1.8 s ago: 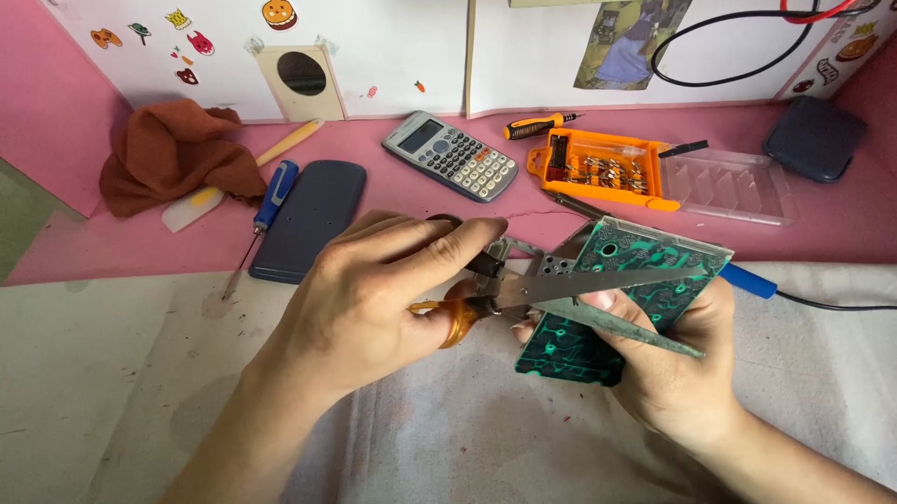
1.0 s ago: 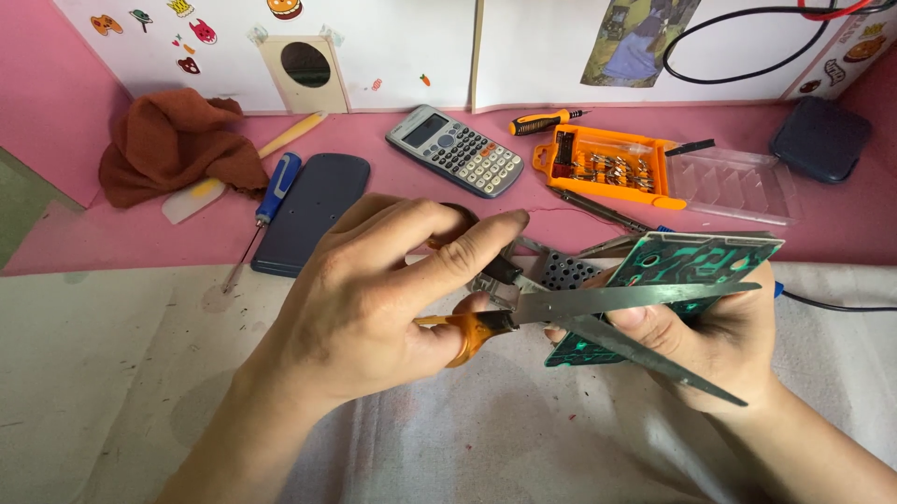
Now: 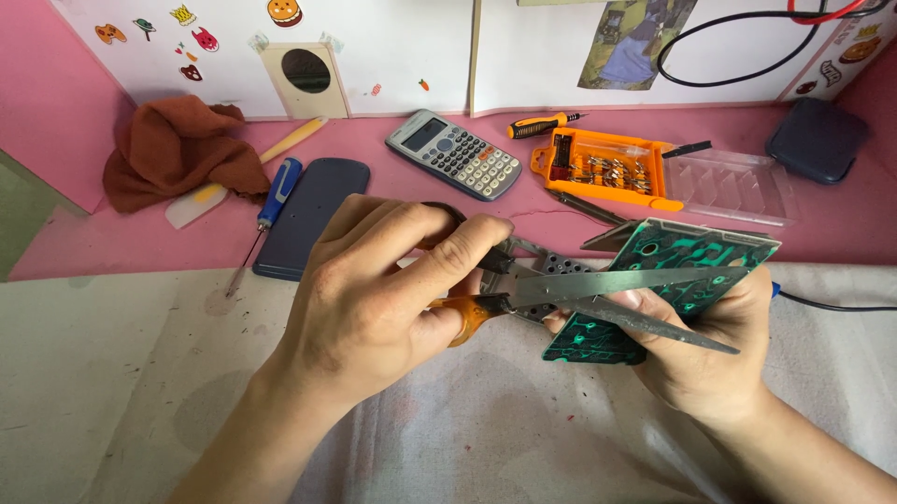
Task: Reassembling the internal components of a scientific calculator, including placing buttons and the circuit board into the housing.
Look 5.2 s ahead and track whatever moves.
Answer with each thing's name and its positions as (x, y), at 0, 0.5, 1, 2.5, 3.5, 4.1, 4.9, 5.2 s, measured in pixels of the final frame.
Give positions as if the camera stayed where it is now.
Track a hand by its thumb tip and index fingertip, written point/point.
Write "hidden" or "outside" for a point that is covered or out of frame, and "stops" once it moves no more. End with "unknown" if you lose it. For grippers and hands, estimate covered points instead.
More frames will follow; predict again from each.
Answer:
orange-handled scissors: (533, 290) (532, 290) (530, 292) (538, 297) (561, 325) (561, 288) (554, 283) (550, 281)
green circuit board with attached display: (656, 291) (655, 290) (652, 292) (649, 297) (650, 318) (653, 301) (645, 296) (650, 293)
left hand: (435, 259)/(497, 224) (438, 261)/(494, 225) (447, 263)/(498, 226) (442, 267)/(500, 219) (561, 393)/(593, 335) (526, 320)/(534, 225) (505, 320)/(532, 234) (497, 335)/(531, 227)
right hand: (616, 286)/(592, 295) (614, 281)/(595, 285) (610, 294)/(598, 284) (617, 294)/(581, 308) (628, 303)/(589, 319) (625, 312)/(589, 292) (616, 296)/(574, 287) (617, 295)/(572, 282)

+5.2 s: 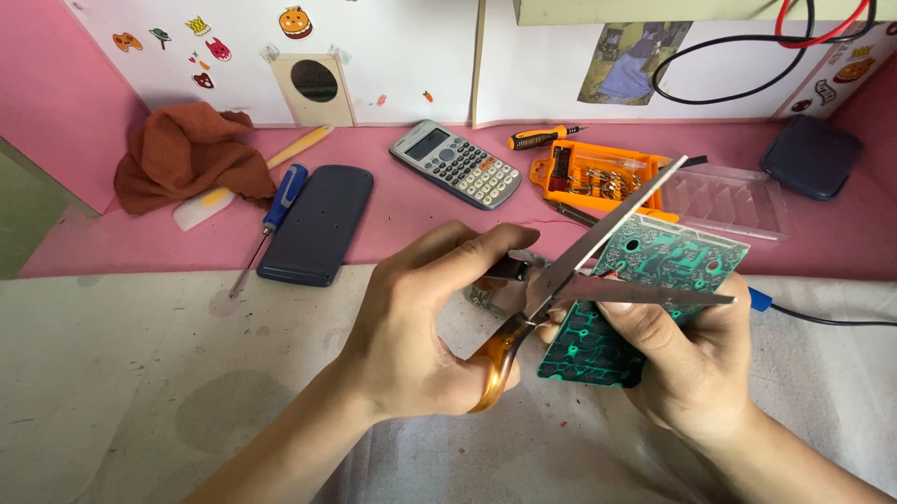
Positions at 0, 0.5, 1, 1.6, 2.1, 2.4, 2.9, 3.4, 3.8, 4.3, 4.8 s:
green circuit board with attached display: (641, 301) (633, 298) (637, 293) (649, 288) (655, 289) (674, 297) (672, 290) (671, 287) (671, 288) (669, 286) (664, 280)
left hand: (495, 339)/(529, 237) (501, 325)/(524, 233) (517, 325)/(532, 251) (487, 326)/(514, 221) (516, 351)/(525, 222) (522, 362)/(537, 239) (531, 380)/(563, 296) (516, 363)/(540, 251) (512, 347)/(538, 247) (514, 344)/(541, 259) (548, 375)/(540, 350)
right hand: (609, 302)/(568, 289) (599, 296)/(566, 287) (614, 280)/(595, 263) (613, 271)/(622, 290) (607, 274)/(616, 279) (617, 276)/(624, 297) (626, 273)/(637, 264) (634, 265)/(631, 279) (630, 270)/(648, 256) (628, 265)/(645, 263) (626, 254)/(644, 286)

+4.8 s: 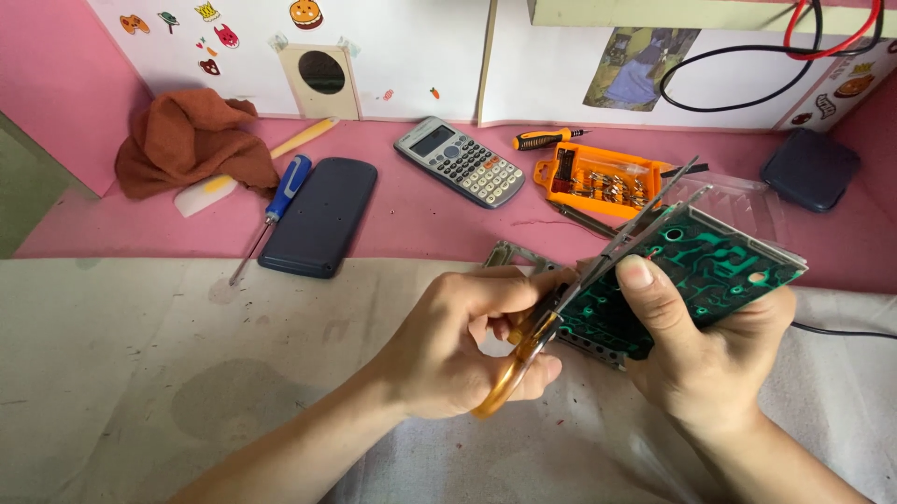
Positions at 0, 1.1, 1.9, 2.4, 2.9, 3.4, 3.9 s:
orange-handled scissors: (568, 298) (560, 285) (562, 288) (546, 280) (543, 287) stops
green circuit board with attached display: (673, 283) (662, 293) (649, 294) (650, 292) (634, 302) stops
left hand: (554, 373)/(547, 348) (524, 336)/(540, 222) (521, 318)/(548, 227) (519, 322)/(533, 213) (480, 293)/(517, 202) (487, 301)/(516, 198) (482, 286)/(515, 216)
right hand: (636, 256)/(652, 288) (637, 291)/(610, 280) (623, 285)/(610, 273) (631, 285)/(624, 276) (613, 291)/(615, 303) (612, 291)/(587, 275) (605, 294)/(609, 301)

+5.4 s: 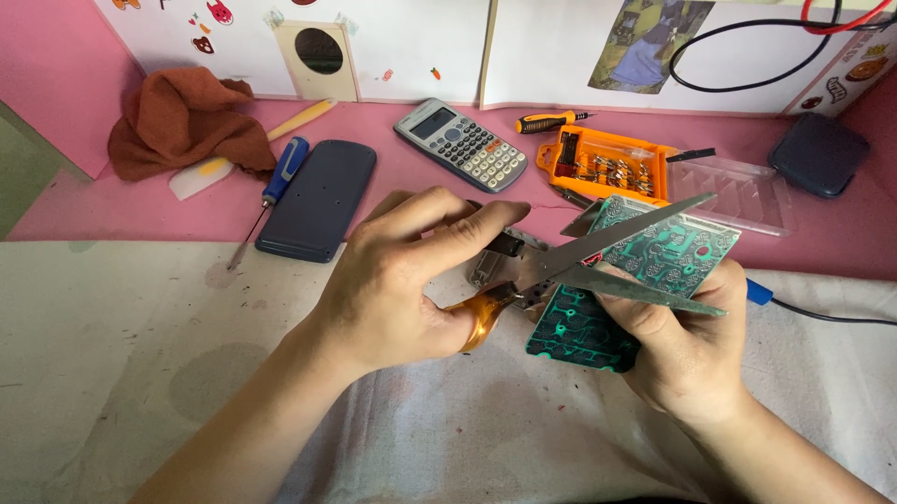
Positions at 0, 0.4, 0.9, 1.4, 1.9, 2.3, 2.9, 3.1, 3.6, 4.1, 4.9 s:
orange-handled scissors: (541, 269) (550, 284) (549, 304) (530, 280) (499, 264) (464, 234) (468, 249) stops
green circuit board with attached display: (632, 284) (642, 288) (643, 291) (651, 294) (651, 283) (641, 289) (606, 301) (588, 297) (561, 303) (553, 311) (556, 327)
left hand: (486, 276)/(517, 207) (510, 307)/(542, 235) (554, 350)/(567, 328) (521, 369)/(583, 302) (513, 335)/(561, 241) (450, 275)/(436, 226) (470, 212)/(469, 185) (518, 276)/(535, 234) (520, 269)/(514, 253) (522, 257)/(482, 273) (509, 305)/(512, 298)
right hand: (612, 284)/(600, 274) (600, 282)/(595, 268) (613, 280)/(592, 297) (634, 283)/(613, 290) (640, 273)/(611, 259) (636, 293)/(606, 256) (572, 307)/(575, 291) (556, 297)/(548, 263) (537, 293)/(524, 273) (533, 292)/(554, 326) (534, 306)/(535, 315)

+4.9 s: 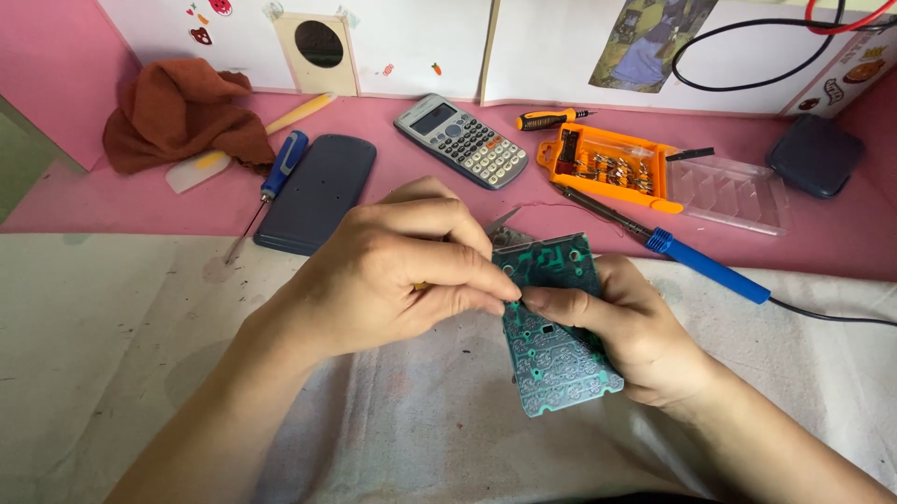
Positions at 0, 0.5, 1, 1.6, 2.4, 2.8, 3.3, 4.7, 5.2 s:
green circuit board with attached display: (555, 323) (563, 339) (551, 349) (525, 265) (530, 290) (523, 290) (544, 277) (595, 323) (548, 289)
left hand: (510, 300)/(513, 293) (506, 296)/(526, 314) (523, 350)/(499, 326) (497, 214)/(471, 240) (490, 222)/(496, 223) (504, 237)/(476, 231) (504, 238)/(501, 240) (534, 286)/(517, 277) (507, 241)/(513, 240)
right hand: (533, 302)/(535, 311) (530, 309)/(531, 303) (508, 324)/(510, 333) (517, 306)/(517, 330) (557, 300)/(523, 298) (529, 309)/(514, 347) (505, 326)/(510, 294) (568, 378)/(574, 295) (513, 368)/(557, 242)

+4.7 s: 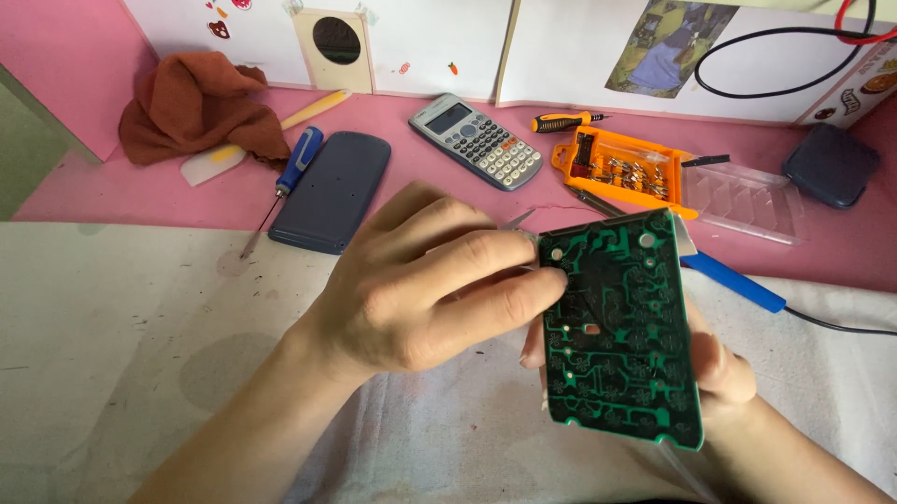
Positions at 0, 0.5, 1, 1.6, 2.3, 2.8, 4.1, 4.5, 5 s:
green circuit board with attached display: (618, 329) (570, 293) (577, 303) (613, 314) (559, 290) (568, 298) (552, 301) (573, 324) (614, 325)
left hand: (564, 290)/(544, 280) (532, 243)/(538, 242) (541, 256)/(547, 257) (532, 251)/(557, 261) (510, 244)/(525, 243) (536, 254)/(539, 270) (520, 258)/(506, 225) (540, 270)/(518, 206) (531, 267)/(559, 220)
right hand: (585, 384)/(592, 300) (528, 372)/(578, 245) (524, 346)/(565, 229) (679, 321)/(547, 298) (514, 364)/(571, 221) (519, 347)/(561, 236) (556, 361)/(547, 217) (606, 374)/(556, 201) (679, 302)/(541, 268)

